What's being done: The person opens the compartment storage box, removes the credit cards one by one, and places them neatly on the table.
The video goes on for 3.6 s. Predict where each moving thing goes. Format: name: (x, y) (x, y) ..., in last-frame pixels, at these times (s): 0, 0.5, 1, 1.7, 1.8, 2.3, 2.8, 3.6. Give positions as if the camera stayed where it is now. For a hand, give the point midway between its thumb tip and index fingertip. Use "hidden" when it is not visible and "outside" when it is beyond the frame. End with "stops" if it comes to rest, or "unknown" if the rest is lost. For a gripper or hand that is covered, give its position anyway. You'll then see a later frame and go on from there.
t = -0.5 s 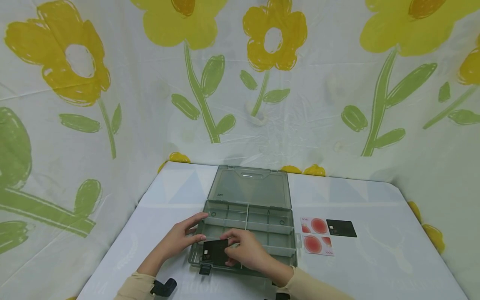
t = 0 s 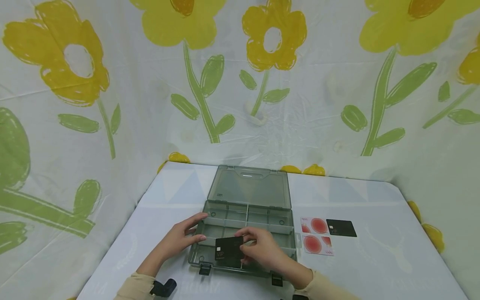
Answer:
black credit card: (229, 249) (248, 244) (273, 242) (316, 238) (323, 238) (346, 244) stops
right hand: (235, 244) (254, 240) (278, 237) (323, 236) (329, 236) (353, 239) (353, 243) (352, 246)

